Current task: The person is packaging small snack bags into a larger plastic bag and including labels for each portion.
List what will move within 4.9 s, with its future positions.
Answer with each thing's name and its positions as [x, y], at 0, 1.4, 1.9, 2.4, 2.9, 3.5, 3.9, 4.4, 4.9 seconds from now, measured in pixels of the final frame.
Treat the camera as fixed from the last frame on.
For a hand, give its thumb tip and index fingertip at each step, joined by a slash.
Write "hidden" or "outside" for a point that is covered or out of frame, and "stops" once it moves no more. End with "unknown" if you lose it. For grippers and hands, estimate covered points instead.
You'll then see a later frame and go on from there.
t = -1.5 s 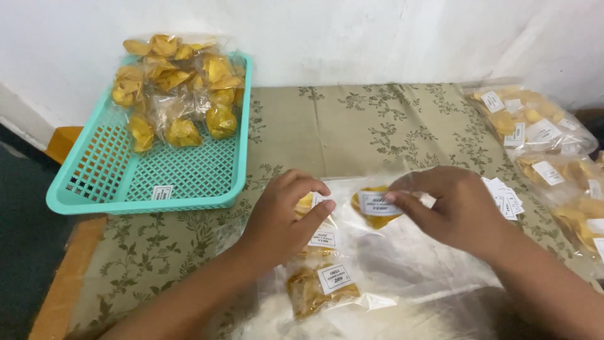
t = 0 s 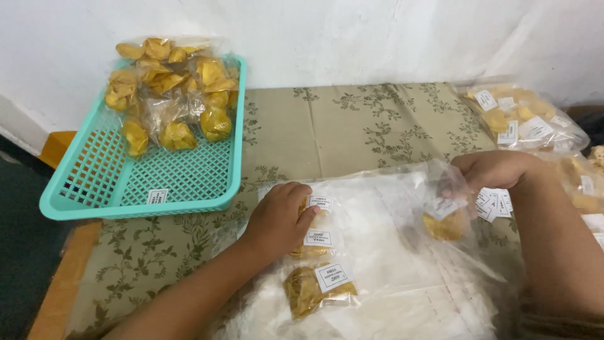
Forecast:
small clear bag of yellow chips: [444, 217] [517, 194] [466, 204] [463, 210] [473, 216] [410, 225] [387, 231] [355, 196] [359, 195]
left hand: [314, 208]/[308, 201] [315, 210]/[306, 208] [315, 211]/[307, 207] [315, 212]/[310, 205] [315, 213]/[311, 205] [313, 210]/[313, 199] [326, 221]/[318, 198] [343, 254]/[344, 217] [214, 138]/[201, 121]
right hand: [450, 199]/[454, 204] [507, 162]/[483, 153] [466, 183]/[456, 185] [456, 190]/[437, 197] [443, 192]/[425, 198] [415, 197]/[392, 194] [408, 200]/[397, 198] [380, 201]/[386, 195] [462, 168]/[471, 183]

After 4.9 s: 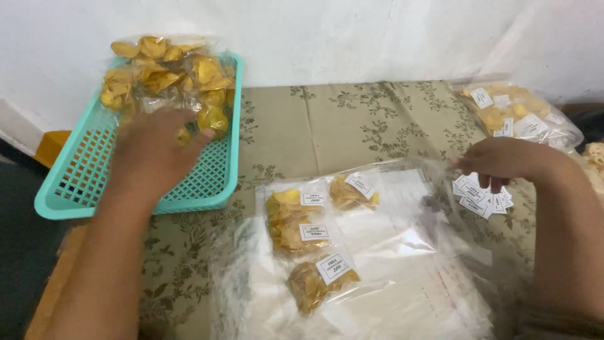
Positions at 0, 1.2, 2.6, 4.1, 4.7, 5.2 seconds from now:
small clear bag of yellow chips: [181, 135] [170, 116] [342, 267] [309, 235] [312, 239] [311, 240]
left hand: [209, 135]/[196, 119] [155, 107]/[153, 108] [335, 254]/[345, 242] [324, 243]/[316, 217] [329, 253]/[324, 226] [328, 252]/[325, 227]
right hand: [457, 164]/[467, 179] [434, 180]/[434, 171] [361, 245]/[369, 243] [470, 149]/[460, 150] [470, 168]/[469, 171] [466, 172]/[462, 165]

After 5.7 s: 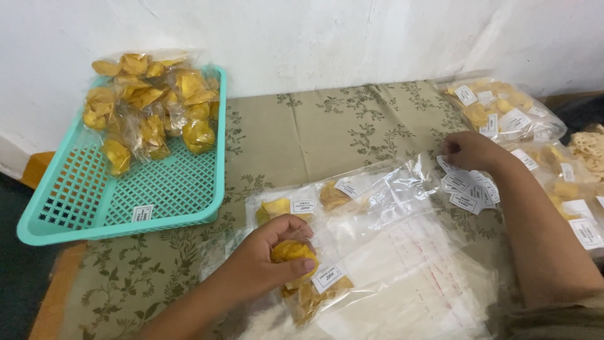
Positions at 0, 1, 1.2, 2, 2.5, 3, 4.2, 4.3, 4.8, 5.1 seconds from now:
small clear bag of yellow chips: [294, 253] [287, 245] [289, 247] [296, 236] [324, 275] [323, 281] [441, 199] [432, 180] [415, 218] [383, 238]
small white printed label: [447, 165] [378, 188] [361, 210] [324, 211] [338, 269] [344, 270] [451, 188] [445, 172] [428, 205] [400, 229]
left hand: [314, 262]/[311, 239] [305, 248]/[301, 228] [307, 252]/[304, 229] [301, 240]/[305, 214] [316, 259]/[327, 250] [326, 272]/[339, 261] [299, 247]/[299, 224] stops
right hand: [450, 159]/[450, 159] [416, 157]/[395, 168] [414, 202]/[382, 198] [401, 178]/[386, 143] [367, 222]/[361, 249] [343, 293]/[327, 247] [447, 172]/[434, 175] [447, 162]/[430, 161] [434, 191]/[410, 189] [411, 210]/[396, 213]

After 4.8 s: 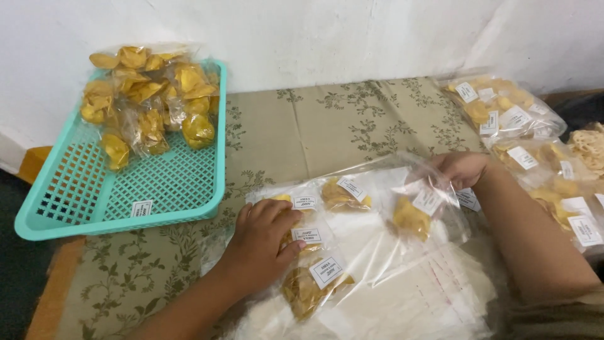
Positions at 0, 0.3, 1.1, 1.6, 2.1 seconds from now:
small clear bag of yellow chips: [415, 213] [383, 233] [360, 229] [348, 218] [342, 220]
small white printed label: [428, 200] [400, 224] [375, 227] [361, 214] [354, 216]
right hand: [434, 187]/[410, 185] [411, 205]/[396, 208] [393, 204]/[410, 201] [410, 232]/[387, 236] [417, 222]/[382, 221]

